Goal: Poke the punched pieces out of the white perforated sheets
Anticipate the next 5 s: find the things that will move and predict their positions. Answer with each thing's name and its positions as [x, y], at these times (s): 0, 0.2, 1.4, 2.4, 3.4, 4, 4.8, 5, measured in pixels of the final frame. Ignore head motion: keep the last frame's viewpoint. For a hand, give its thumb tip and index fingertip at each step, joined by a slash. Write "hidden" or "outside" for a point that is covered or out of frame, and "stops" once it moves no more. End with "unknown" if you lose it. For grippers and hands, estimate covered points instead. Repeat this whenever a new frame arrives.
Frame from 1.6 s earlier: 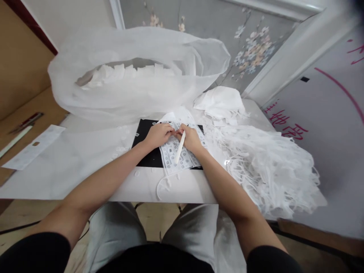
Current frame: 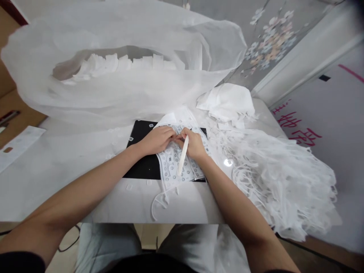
white poking tool: hidden [184, 156] [192, 135] [189, 150] [190, 137] [188, 149] [196, 134] [193, 139]
left hand: [172, 137]/[173, 140] [171, 132]/[171, 134] [175, 147]/[174, 126] [176, 147]/[174, 126] [176, 148]/[174, 126] [175, 148]/[174, 126] [173, 145]/[176, 140] [173, 145]/[177, 137]

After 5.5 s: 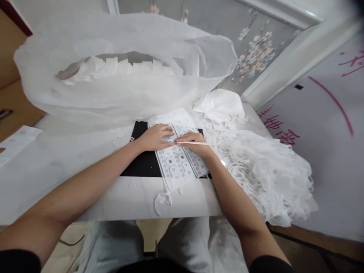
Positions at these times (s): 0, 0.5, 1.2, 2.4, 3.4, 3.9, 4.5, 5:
white poking tool: [192, 143] [192, 143] [190, 144] [194, 140] [183, 153] [183, 154] [182, 172] [212, 150]
left hand: [174, 145]/[175, 136] [174, 144]/[175, 136] [173, 144]/[175, 133] [167, 159]/[176, 132] [163, 159]/[176, 132] [164, 161]/[176, 132] stops
right hand: [178, 144]/[177, 140] [178, 144]/[176, 141] [175, 143]/[172, 142] [181, 145]/[181, 144] [170, 160]/[170, 160] [170, 160]/[170, 159] [172, 166]/[167, 166] [196, 144]/[193, 144]

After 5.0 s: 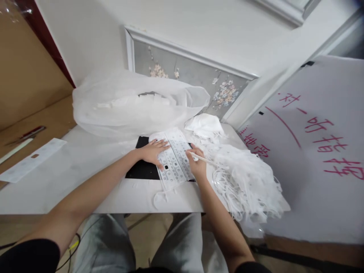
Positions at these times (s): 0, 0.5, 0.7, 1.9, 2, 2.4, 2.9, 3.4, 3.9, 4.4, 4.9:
white poking tool: [198, 157] [188, 160] [188, 161] [188, 161] [187, 160] [186, 162] [206, 158] [183, 149] [183, 143] [175, 162] [173, 162]
left hand: [163, 168]/[171, 145] [165, 166]/[170, 145] [166, 167]/[170, 145] [164, 167]/[169, 146] [164, 167]/[170, 146] [165, 167]/[170, 146] [163, 168]/[169, 147] [161, 147]/[167, 140] [161, 154]/[167, 150] [159, 169]/[167, 153] [159, 168]/[167, 152]
right hand: [186, 153]/[185, 153] [179, 163]/[179, 164] [179, 163]/[179, 164] [179, 163]/[178, 162] [179, 163]/[178, 162] [178, 164]/[177, 164] [199, 153]/[196, 151] [174, 152]/[173, 152] [176, 143]/[175, 143] [165, 164]/[164, 165] [163, 164]/[162, 165]

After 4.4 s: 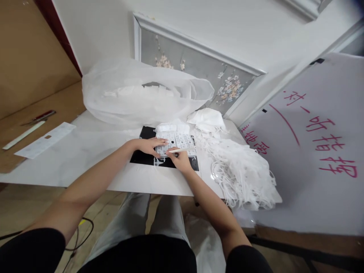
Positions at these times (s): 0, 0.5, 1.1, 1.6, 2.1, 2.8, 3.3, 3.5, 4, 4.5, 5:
white poking tool: [176, 151] [174, 151] [172, 162] [171, 157] [185, 151] [184, 153] [184, 152] [182, 158] [181, 153] [197, 147] [196, 155]
left hand: [161, 157]/[169, 143] [161, 156]/[169, 143] [160, 155]/[170, 142] [161, 155]/[170, 142] [161, 155]/[170, 148] [161, 154]/[166, 153] [161, 154]/[167, 152] [161, 154]/[168, 150] [160, 155]/[169, 154] [161, 154]/[169, 156] [176, 163]/[181, 159]
right hand: [167, 152]/[166, 153] [165, 153]/[164, 153] [163, 157]/[160, 157] [166, 152]/[163, 152] [177, 152]/[176, 152] [176, 153]/[174, 153] [175, 154]/[173, 154] [173, 155]/[171, 156] [174, 151]/[173, 153] [191, 148]/[188, 150] [188, 155]/[187, 154]

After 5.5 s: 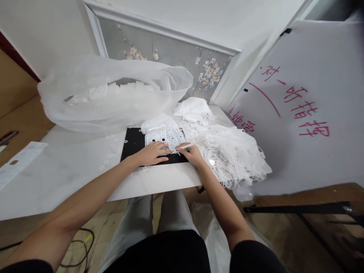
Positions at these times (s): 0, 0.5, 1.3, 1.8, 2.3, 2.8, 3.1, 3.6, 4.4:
white poking tool: [186, 146] [189, 145] [185, 147] [187, 147] [196, 141] [196, 142] [199, 146] stops
left hand: [168, 159]/[173, 153] [170, 160]/[174, 154] [169, 160]/[174, 153] [171, 159]/[174, 153] [170, 157]/[174, 148] [165, 151]/[167, 152] [164, 153]/[166, 155] [166, 151]/[165, 153] [172, 154]/[173, 154]
right hand: [179, 148]/[178, 149] [181, 146]/[180, 149] [178, 148]/[177, 150] [178, 147]/[176, 149] [188, 140]/[186, 144] [188, 142]/[187, 144] [193, 146]/[191, 146] unknown

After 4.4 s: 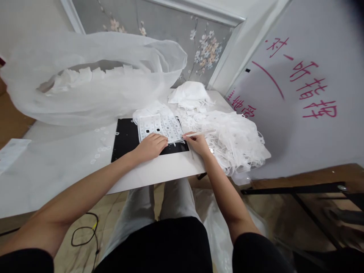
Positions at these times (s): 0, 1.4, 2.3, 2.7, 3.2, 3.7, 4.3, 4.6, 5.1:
white poking tool: [193, 134] [191, 141] [194, 132] [194, 132] [197, 127] [191, 134] [191, 147] [188, 145] [197, 128]
left hand: [166, 144]/[168, 144] [164, 148]/[171, 142] [163, 150]/[172, 142] [163, 148]/[172, 141] [165, 145]/[170, 144] [172, 149]/[175, 142] [174, 149]/[176, 140] stops
right hand: [184, 136]/[183, 137] [183, 138]/[179, 140] [185, 131]/[182, 133] [186, 131]/[182, 133] [188, 128]/[186, 130] [182, 136]/[181, 137] [182, 142]/[178, 141] [182, 141]/[179, 139] [189, 126]/[187, 128]

